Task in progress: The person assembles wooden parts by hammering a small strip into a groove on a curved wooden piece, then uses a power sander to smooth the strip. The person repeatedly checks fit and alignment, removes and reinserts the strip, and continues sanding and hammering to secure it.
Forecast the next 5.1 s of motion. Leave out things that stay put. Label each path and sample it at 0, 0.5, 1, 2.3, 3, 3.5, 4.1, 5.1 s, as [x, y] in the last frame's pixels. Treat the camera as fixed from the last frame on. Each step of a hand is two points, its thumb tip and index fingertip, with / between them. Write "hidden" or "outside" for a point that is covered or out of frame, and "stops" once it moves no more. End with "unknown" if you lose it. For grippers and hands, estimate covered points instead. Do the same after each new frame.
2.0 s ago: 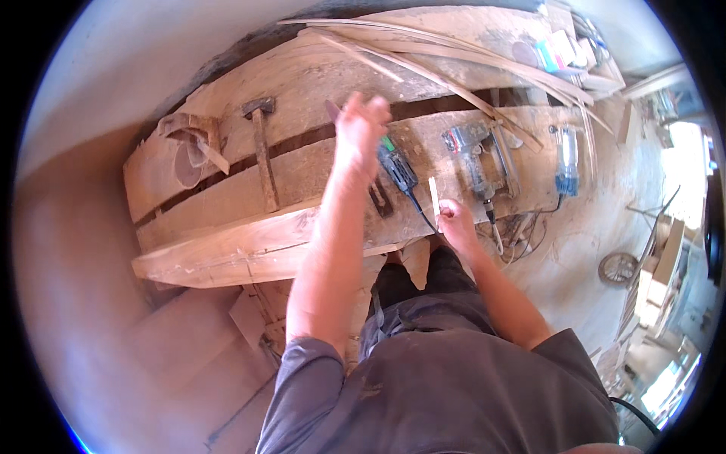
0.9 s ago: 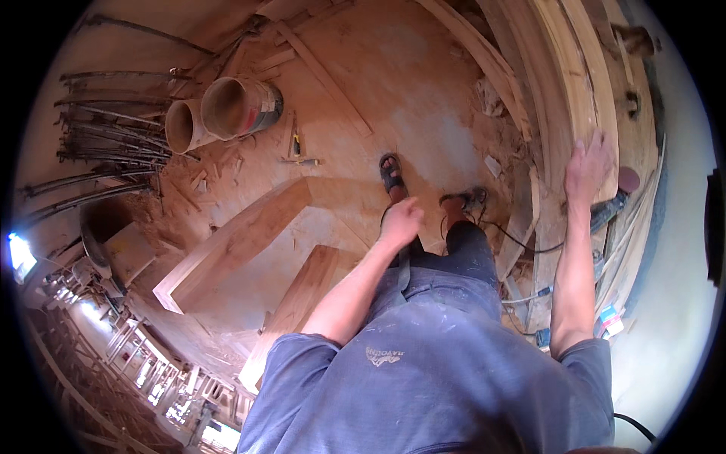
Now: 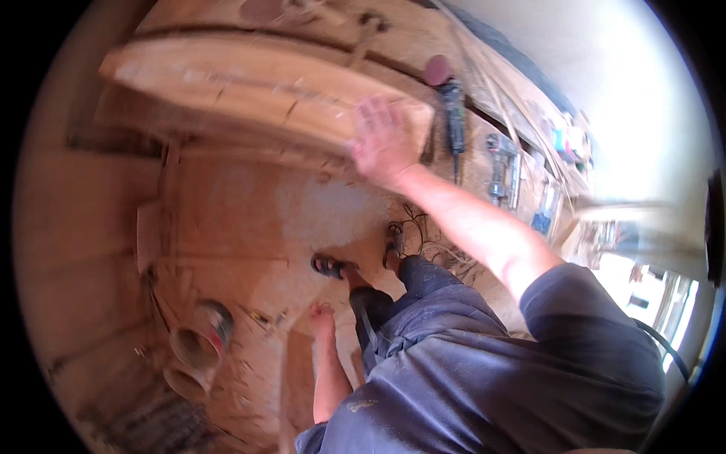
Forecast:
long narrow wooden strip: [503, 102] [503, 102] [503, 102] [499, 130] [508, 144] [498, 135] [503, 96] hidden
left hand: [325, 303]/[320, 298] [319, 150]/[307, 134] [453, 213]/[451, 207] [505, 222]/[511, 195] [546, 196]/[549, 192] [556, 196]/[561, 191] [549, 193]/[553, 183] [558, 194]/[555, 184]
right hand: [354, 143]/[362, 105] [365, 153]/[355, 134] [484, 256]/[481, 251] [561, 196]/[557, 195] [566, 208]/[568, 208] [565, 208]/[563, 205] [451, 283]/[443, 285] [421, 266]/[415, 265]

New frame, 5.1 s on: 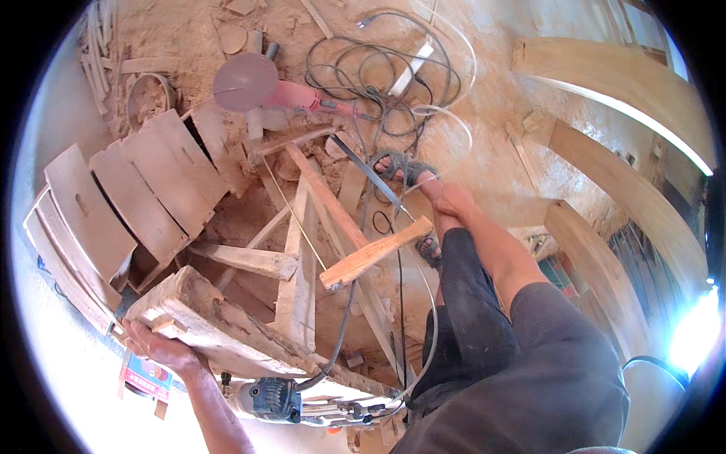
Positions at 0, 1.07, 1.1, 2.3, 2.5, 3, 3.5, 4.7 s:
medium-length wooden stick: [316, 18] [316, 18] [316, 18] [316, 18] [316, 18] [319, 8] [469, 157] [422, 187]
left hand: [141, 323]/[140, 316] [147, 317]/[131, 311] [147, 317]/[132, 311] [180, 340]/[133, 316] [179, 341]/[136, 316] [175, 342]/[133, 320] [162, 339]/[127, 323] [124, 309]/[124, 296]
right hand: [439, 201]/[439, 194] [439, 202]/[447, 198] [440, 203]/[448, 198] [368, 66]/[371, 64] [331, 48]/[336, 41] [335, 37]/[339, 31] [486, 198]/[488, 200] [451, 216]/[449, 213]

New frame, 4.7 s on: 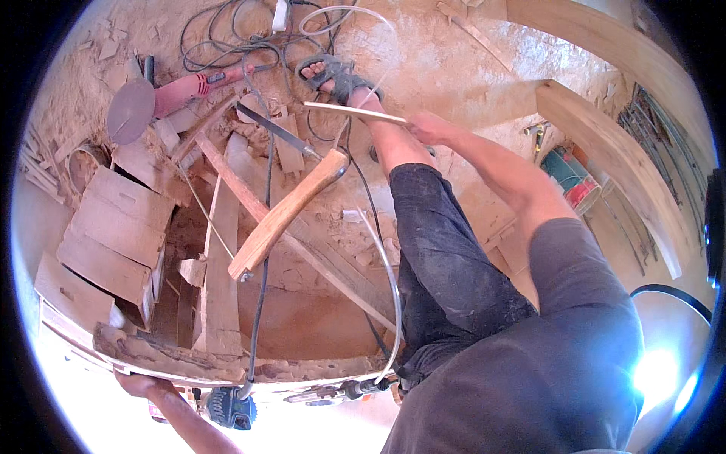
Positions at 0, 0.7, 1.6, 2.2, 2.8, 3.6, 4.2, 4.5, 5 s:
long narrow wooden strip: hidden hidden hidden [126, 365] [165, 392] [207, 383] [240, 363] [229, 421] [329, 436]
medium-length wooden stick: [357, 112] [362, 121] [365, 110] [184, 20] [57, 164] hidden hidden hidden hidden
left hand: [116, 358]/[116, 347] [118, 362]/[119, 353] [115, 363]/[118, 352] [139, 331]/[131, 329] [124, 342]/[120, 348] [110, 359]/[112, 362] [146, 400]/[138, 390] [216, 450]/[218, 453] outside
right hand: [409, 132]/[408, 129] [417, 137]/[410, 132] [423, 140]/[418, 132] [329, 109]/[329, 111] [98, 166]/[97, 131] [92, 331]/[87, 322] [77, 347]/[67, 334] [101, 431]/[96, 432] outside

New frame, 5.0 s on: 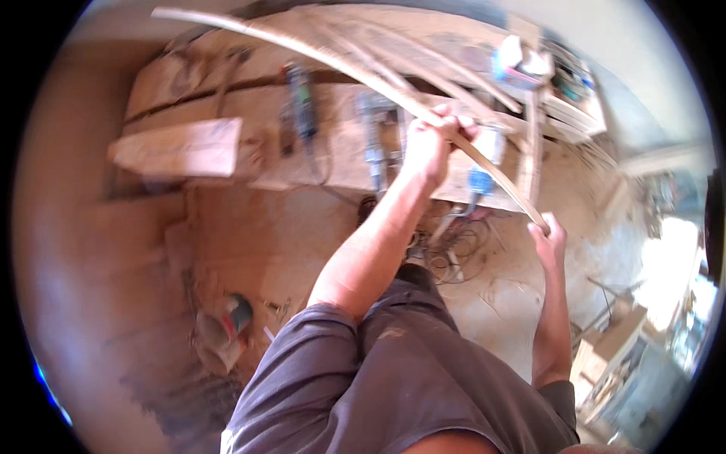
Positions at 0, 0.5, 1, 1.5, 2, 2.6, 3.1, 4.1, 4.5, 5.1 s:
long narrow wooden strip: [380, 86] [199, 191] [171, 165] [172, 153] [166, 148] [170, 186] [193, 220] [214, 242] [251, 178] [398, 41]
left hand: [452, 117]/[447, 110] [190, 180]/[190, 179] [154, 165]/[158, 161] [157, 150]/[162, 152] [186, 151]/[180, 143] [204, 190]/[199, 188] [220, 216]/[217, 219] [287, 257]/[282, 254] [321, 227]/[325, 215] [314, 150]/[322, 141]
right hand: [533, 224]/[536, 221] [340, 187]/[339, 168] [249, 157]/[250, 149] [238, 148]/[237, 145] [239, 149]/[237, 145] [220, 193]/[220, 185] [232, 215]/[235, 211] [298, 255]/[303, 252] [345, 228]/[351, 230] [532, 136]/[534, 136]

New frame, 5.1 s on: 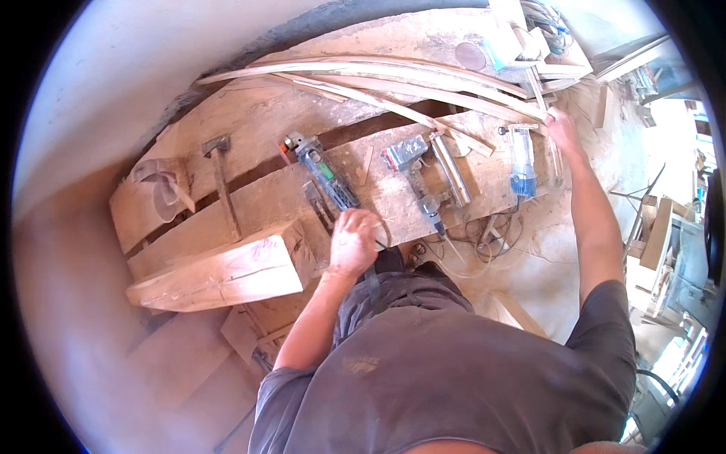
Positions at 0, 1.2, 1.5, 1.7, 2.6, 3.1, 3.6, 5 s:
long narrow wooden strip: [386, 68] [395, 94] stops
long wide wooden strip: [431, 94] [415, 60] [336, 130] [301, 229] [244, 300] [241, 290] [235, 295] [270, 298]
left hand: [370, 231]/[373, 219] [349, 116]/[341, 112] [363, 136]/[363, 126] [316, 220]/[317, 211] [222, 287]/[230, 285] [233, 280]/[242, 283] [210, 285]/[223, 283] [284, 288]/[273, 286]
right hand: [545, 117]/[546, 115] [543, 92]/[532, 79] [519, 185]/[508, 172] [485, 231]/[487, 229] [405, 259]/[418, 251] [328, 260]/[338, 253] [327, 259]/[351, 266] [312, 279]/[326, 272]

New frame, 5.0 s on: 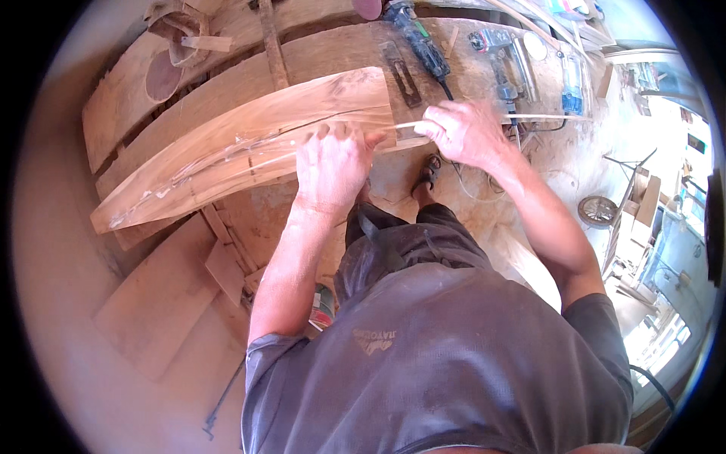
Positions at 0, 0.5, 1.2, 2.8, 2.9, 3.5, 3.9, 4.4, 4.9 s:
long wide wooden strip: [386, 129] [408, 139] [530, 184] [362, 146] [366, 138] [411, 97] [404, 99] [418, 114] [409, 152]
left hand: [377, 137]/[354, 137] [378, 139]/[359, 152] [487, 251]/[468, 251] [267, 153]/[264, 141] [268, 153]/[263, 143] [300, 149]/[306, 146] [300, 148]/[312, 146] [280, 148]/[277, 130] [324, 152]/[319, 140]
right hand: [420, 128]/[435, 124] [421, 135]/[435, 142] [503, 191]/[501, 191] [401, 147]/[412, 142] [404, 140]/[414, 136] [447, 95]/[446, 92] [444, 96]/[436, 93] [470, 119]/[464, 113] [423, 158]/[420, 154]

